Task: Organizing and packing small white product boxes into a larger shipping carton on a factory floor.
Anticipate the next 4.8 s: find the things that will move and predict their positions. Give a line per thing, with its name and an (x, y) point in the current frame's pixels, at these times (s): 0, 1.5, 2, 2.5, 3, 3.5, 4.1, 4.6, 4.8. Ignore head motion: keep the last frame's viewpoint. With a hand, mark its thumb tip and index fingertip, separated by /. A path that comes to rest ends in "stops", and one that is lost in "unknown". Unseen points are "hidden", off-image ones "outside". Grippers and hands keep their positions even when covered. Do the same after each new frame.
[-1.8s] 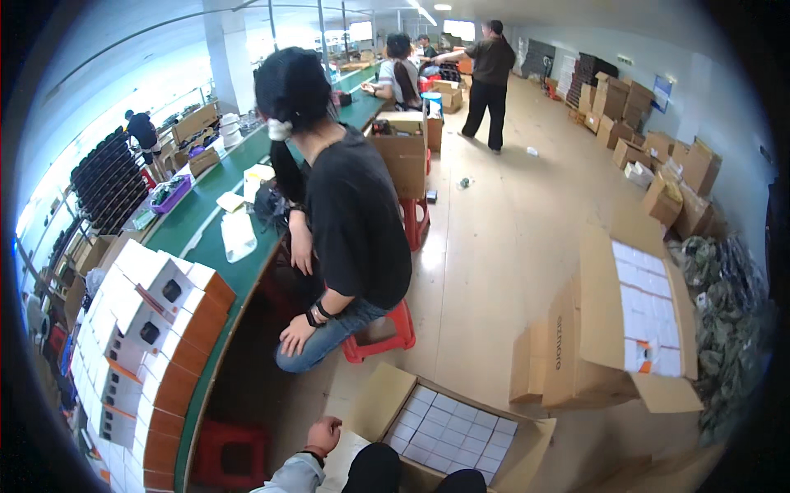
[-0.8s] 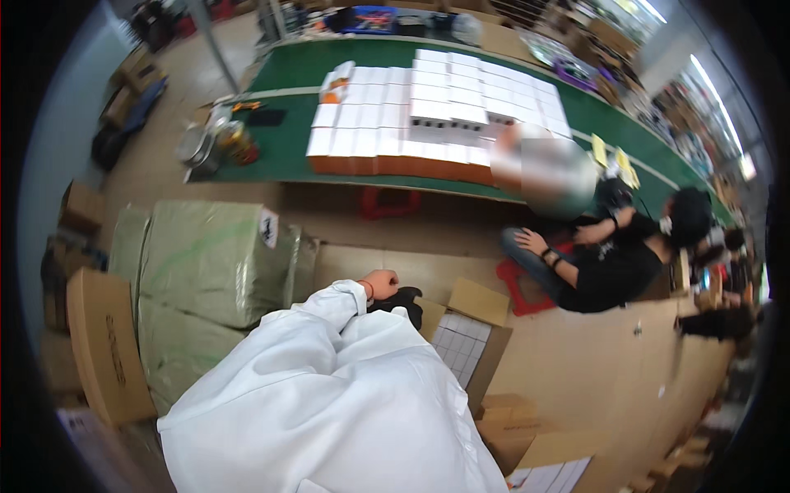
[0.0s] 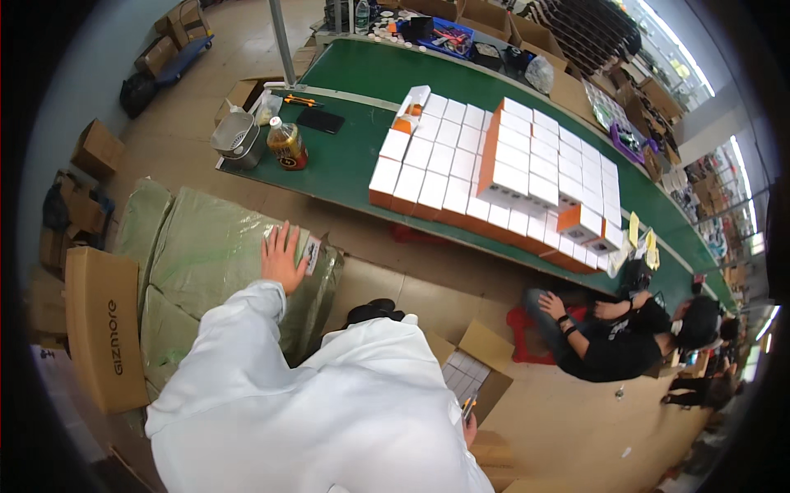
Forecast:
yellow and black utility knife: (468, 409) (324, 174) stops
left hand: (305, 260)/(295, 228) (301, 255)/(292, 228) (305, 231)/(296, 211) (302, 235)/(293, 214) (308, 236)/(298, 209) (464, 423)/(471, 424) (435, 471)/(435, 469) (426, 486)/(442, 488) (424, 484)/(444, 487)
right hand: (460, 414)/(461, 408) (411, 348)/(415, 345) (405, 401)/(405, 399) (408, 407)/(408, 405) (410, 402)/(411, 400) (483, 437)/(498, 430) (423, 483)/(446, 467) outside/(436, 489) outside/(435, 489)

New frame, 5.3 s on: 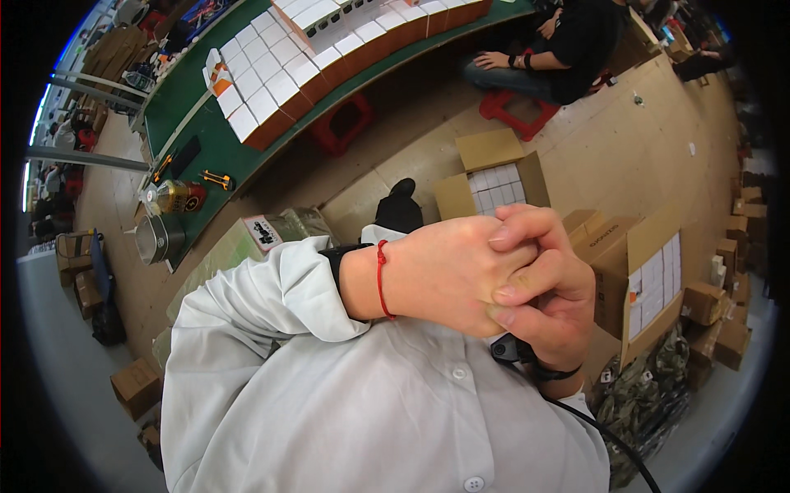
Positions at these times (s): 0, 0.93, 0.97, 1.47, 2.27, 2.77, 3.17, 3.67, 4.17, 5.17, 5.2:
left hand: (502, 306)/(515, 290) (449, 257)/(465, 246) (450, 256)/(465, 245) (382, 213)/(385, 198) (255, 219)/(238, 206) (252, 223)/(243, 215) stops
right hand: (498, 315)/(504, 301) (448, 229)/(448, 225) (448, 227)/(449, 223) (485, 224)/(483, 227) (465, 321)/(465, 324) (463, 341)/(461, 344) (472, 312)/(470, 313) (466, 320)/(462, 322) (487, 311)/(484, 312) unknown

